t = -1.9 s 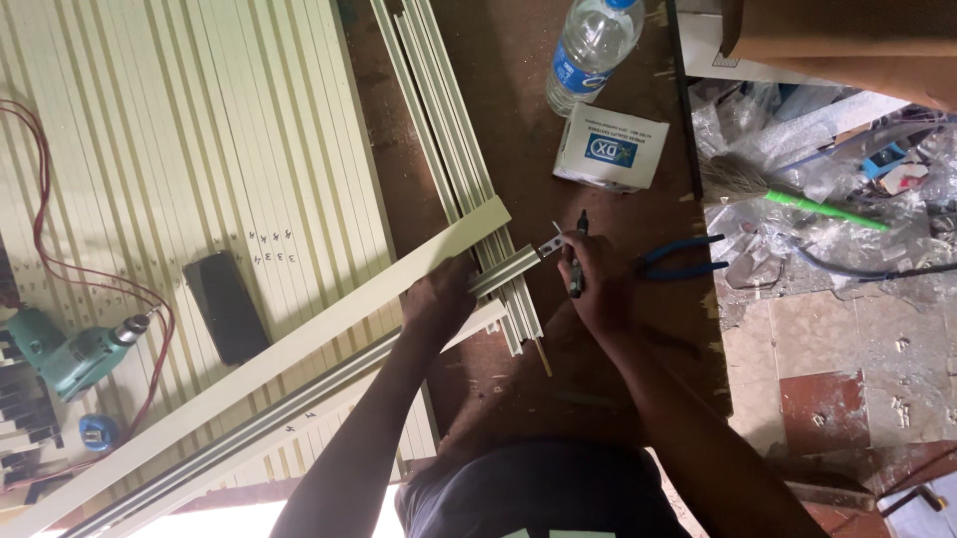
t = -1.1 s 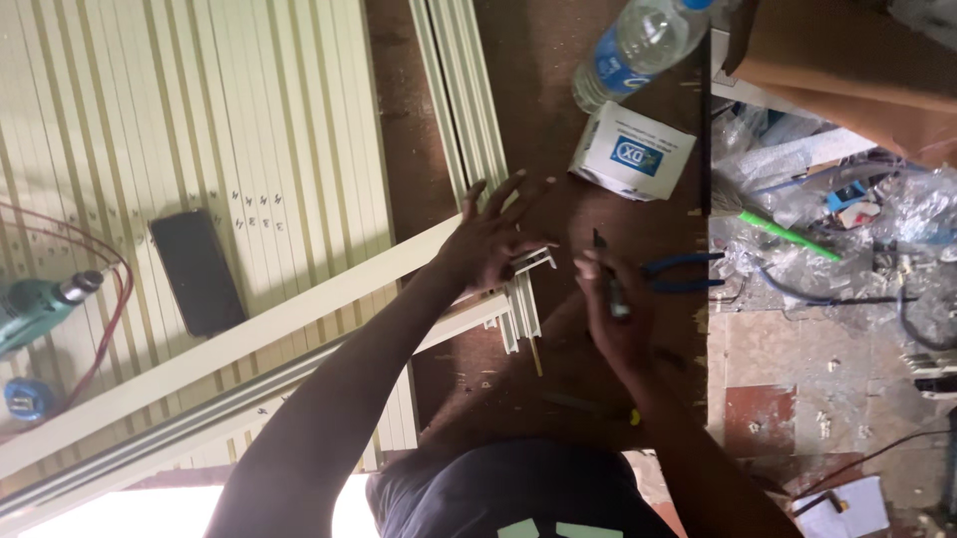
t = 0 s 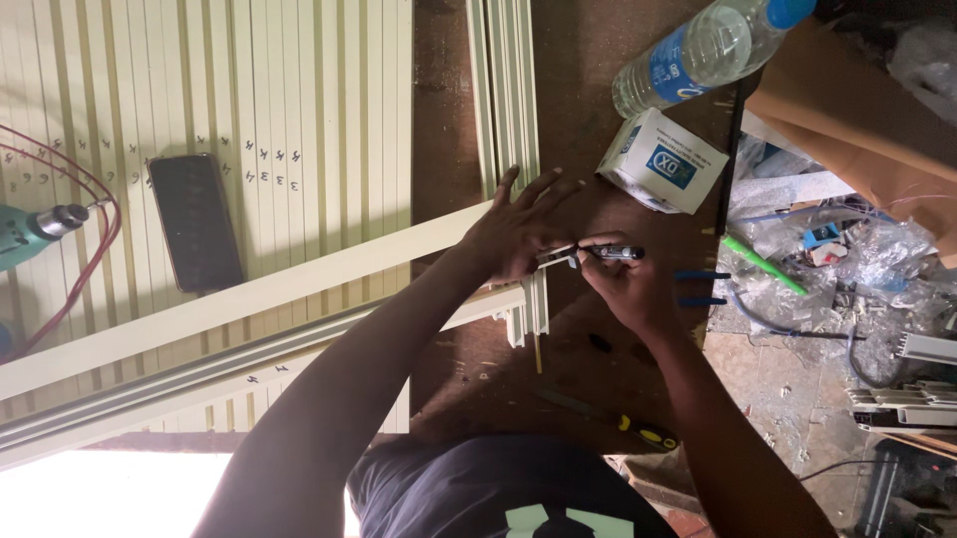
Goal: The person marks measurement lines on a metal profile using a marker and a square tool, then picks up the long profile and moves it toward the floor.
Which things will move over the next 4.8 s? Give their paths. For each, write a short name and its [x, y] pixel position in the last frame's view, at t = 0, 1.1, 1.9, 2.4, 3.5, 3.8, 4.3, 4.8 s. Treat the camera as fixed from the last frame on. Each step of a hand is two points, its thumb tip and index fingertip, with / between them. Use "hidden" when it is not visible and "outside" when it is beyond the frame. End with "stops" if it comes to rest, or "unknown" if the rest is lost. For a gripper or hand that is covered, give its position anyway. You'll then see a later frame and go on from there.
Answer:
marker pen: [610, 253] [630, 262] [630, 258] [623, 252] [629, 279] [630, 279] [686, 295] [658, 278]
small metal angle bracket: [559, 257] [562, 257] [562, 255] [587, 233] [603, 258] [599, 260] [601, 264] [600, 272]
long cream grooved metal profile: [277, 347] [278, 344] [280, 343] [296, 345] [324, 329] stops
long cream grooved metal profile: [269, 375] [269, 375] [269, 375] [269, 375] [335, 355] [330, 350] stops
left hand: [542, 267]/[577, 251] [553, 267]/[576, 253] [547, 266]/[580, 248] [532, 257]/[564, 218] [569, 288]/[596, 266] [566, 292]/[595, 273] [565, 302]/[598, 278] [565, 302]/[595, 285]
right hand: [582, 259]/[584, 247] [605, 263]/[605, 253] [601, 254]/[606, 260] [596, 251]/[612, 231] [607, 281]/[622, 257] [605, 284]/[622, 259] [662, 283]/[664, 256] [629, 282]/[634, 270]

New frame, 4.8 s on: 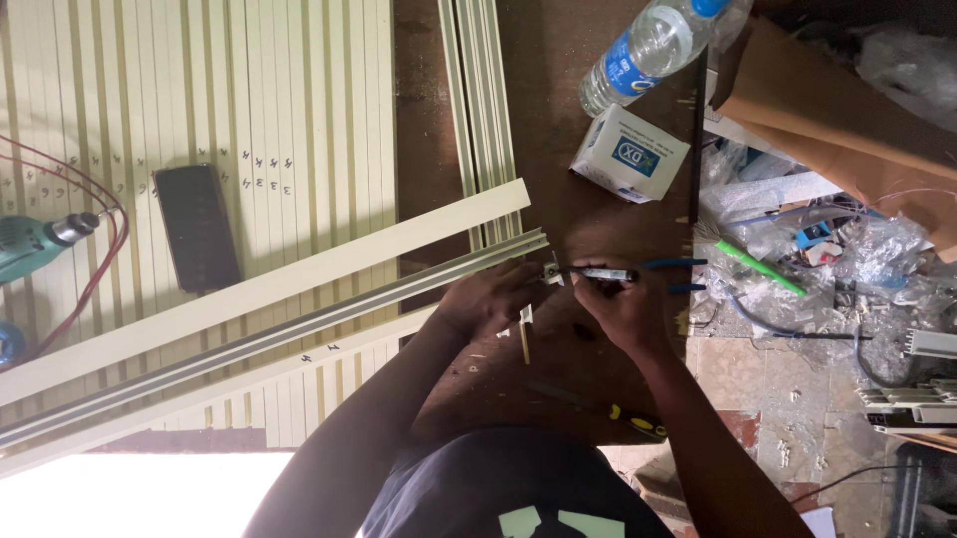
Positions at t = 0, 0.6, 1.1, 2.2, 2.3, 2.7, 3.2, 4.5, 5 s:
marker pen: [601, 273] [588, 278] [599, 272] [637, 265] [616, 271] [626, 266] [652, 273] [596, 252] [633, 264]
small metal angle bracket: [552, 273] [553, 278] [552, 277] [557, 272] [556, 273] [589, 253] [610, 251] [566, 234] [559, 245]
long cream grooved metal profile: [293, 360] [290, 368] [288, 372] [293, 368] [293, 368] [285, 369] [273, 373] [293, 357] [295, 354]
left hand: [522, 305]/[547, 286] [522, 308]/[548, 292] [525, 307]/[548, 291] [526, 309]/[548, 289] [527, 311]/[547, 289] [465, 310]/[488, 278] [430, 308]/[437, 276] [526, 258]/[570, 208] [542, 260]/[572, 235]
right hand: [575, 279]/[579, 267] [565, 287]/[568, 268] [574, 281]/[584, 281] [597, 264]/[598, 252] [595, 269]/[596, 248] [598, 269]/[609, 246] [624, 270]/[634, 249] [576, 259]/[585, 231] [615, 258]/[613, 238]

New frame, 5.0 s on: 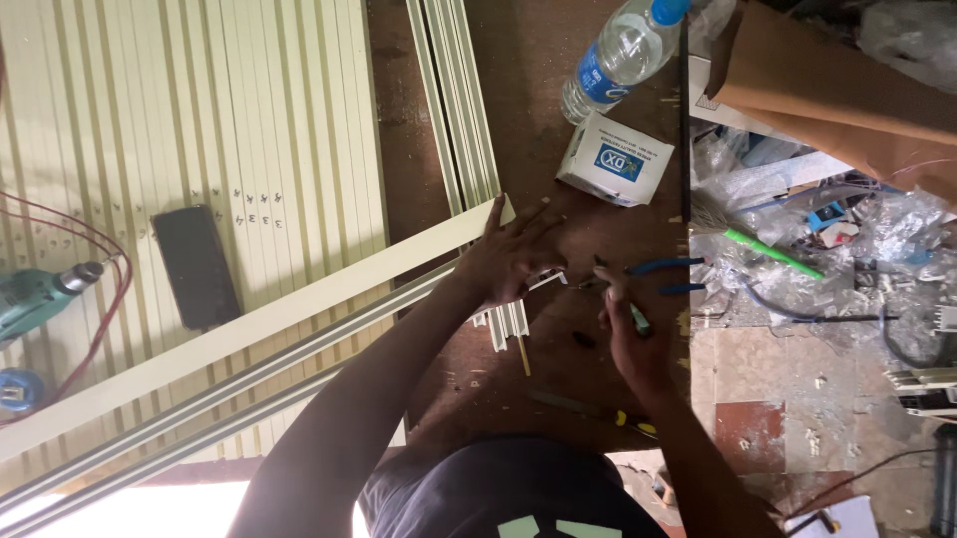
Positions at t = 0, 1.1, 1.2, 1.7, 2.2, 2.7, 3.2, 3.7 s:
marker pen: [624, 299] [583, 279] [604, 277] [581, 287] [615, 280] [600, 277] [592, 288] [576, 285]
right hand: [606, 293]/[603, 272] [562, 284]/[577, 280] [573, 283]/[581, 275] [556, 293]/[559, 278] [583, 274]/[592, 280] [578, 287]/[574, 273] [572, 295]/[573, 288] [554, 293]/[572, 294]

